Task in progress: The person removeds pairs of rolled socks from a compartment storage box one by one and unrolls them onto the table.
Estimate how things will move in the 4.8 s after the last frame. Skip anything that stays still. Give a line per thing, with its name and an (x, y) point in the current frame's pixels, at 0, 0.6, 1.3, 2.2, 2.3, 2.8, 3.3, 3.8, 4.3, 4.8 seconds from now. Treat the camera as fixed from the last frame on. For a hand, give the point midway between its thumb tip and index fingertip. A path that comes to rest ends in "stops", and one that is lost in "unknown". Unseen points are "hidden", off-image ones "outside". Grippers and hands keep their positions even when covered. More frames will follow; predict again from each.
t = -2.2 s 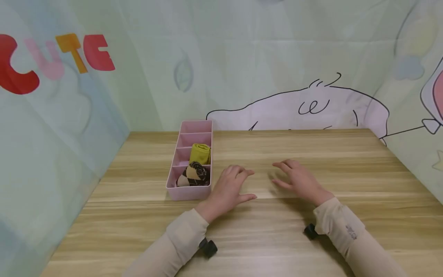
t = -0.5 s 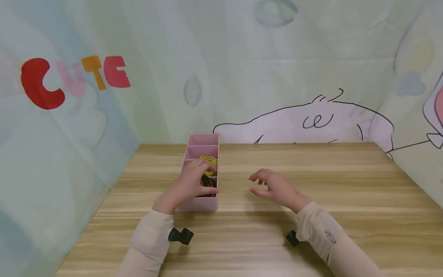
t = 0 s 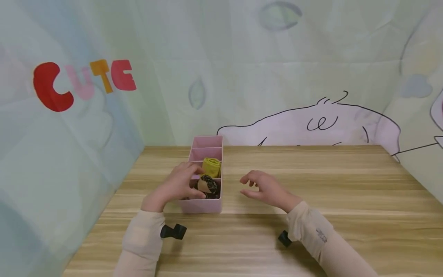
brown argyle sock: (207, 186) (207, 186) (207, 186) (204, 187) (205, 187) (204, 186) (204, 185) (206, 183) (209, 181) (220, 179)
left hand: (197, 183) (186, 187) (185, 189) (185, 189) (185, 189) (185, 189) (185, 190) (190, 184) (195, 177) (206, 176)
right hand: (233, 187) (217, 183) (202, 182) (197, 184) (198, 184) (197, 183) (197, 181) (199, 176) (205, 171) (217, 170)

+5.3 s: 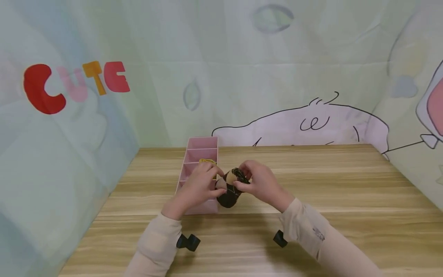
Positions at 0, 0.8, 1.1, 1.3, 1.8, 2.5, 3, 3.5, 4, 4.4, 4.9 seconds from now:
brown argyle sock: (230, 187) (242, 201) (245, 199) (248, 198) (253, 198) (255, 197) (253, 198) (251, 200) (247, 206) (244, 208) (242, 207)
left hand: (216, 183) (228, 192) (233, 193) (238, 193) (239, 193) (242, 197) (242, 195) (237, 198) (233, 200) (230, 199) (225, 192)
right hand: (228, 177) (241, 190) (244, 190) (247, 187) (250, 187) (250, 187) (249, 193) (248, 197) (243, 202) (236, 203) (233, 199)

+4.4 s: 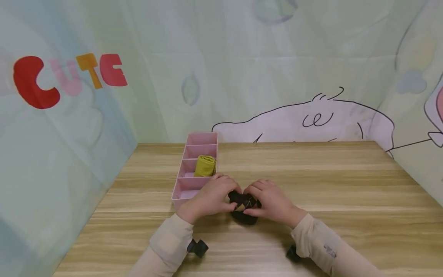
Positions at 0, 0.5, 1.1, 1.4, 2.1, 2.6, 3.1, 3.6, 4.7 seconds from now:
left hand: (230, 198) (225, 191) (229, 211) (231, 214) (231, 219) (231, 220) stops
right hand: (236, 201) (233, 197) (234, 193) (234, 192) (235, 188) (235, 184) (234, 186) (235, 193) (240, 186)

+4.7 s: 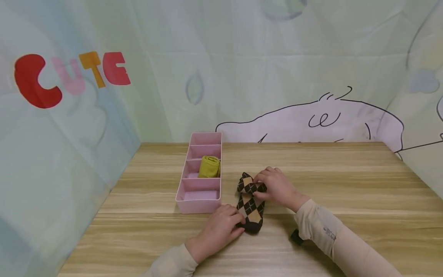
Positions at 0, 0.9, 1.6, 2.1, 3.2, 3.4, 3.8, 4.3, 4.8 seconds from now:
right hand: (245, 187) (247, 182) (250, 177) (251, 175) (247, 180) (247, 179) (248, 176) (250, 173) (253, 170)

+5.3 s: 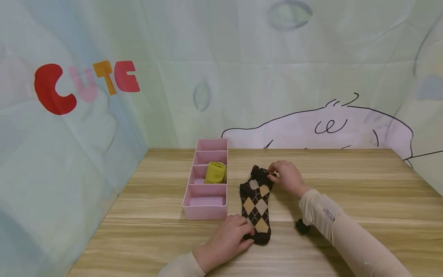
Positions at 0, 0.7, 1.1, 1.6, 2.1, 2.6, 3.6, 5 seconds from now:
right hand: (260, 174) (259, 172) (256, 174) (257, 176) (257, 173) (259, 166) stops

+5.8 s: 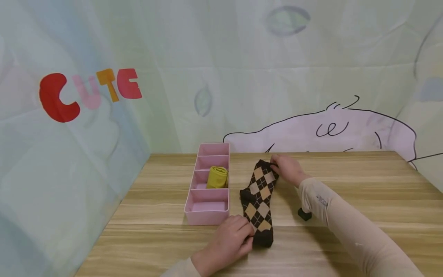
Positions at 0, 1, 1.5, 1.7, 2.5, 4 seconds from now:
brown argyle sock: (259, 203) (276, 199) (286, 202) (289, 203) (288, 210) (289, 212)
left hand: (244, 234) (261, 232) (273, 234) (277, 236) (277, 246) (242, 207)
right hand: (263, 166) (275, 162) (286, 166) (288, 168) (286, 173) (269, 163)

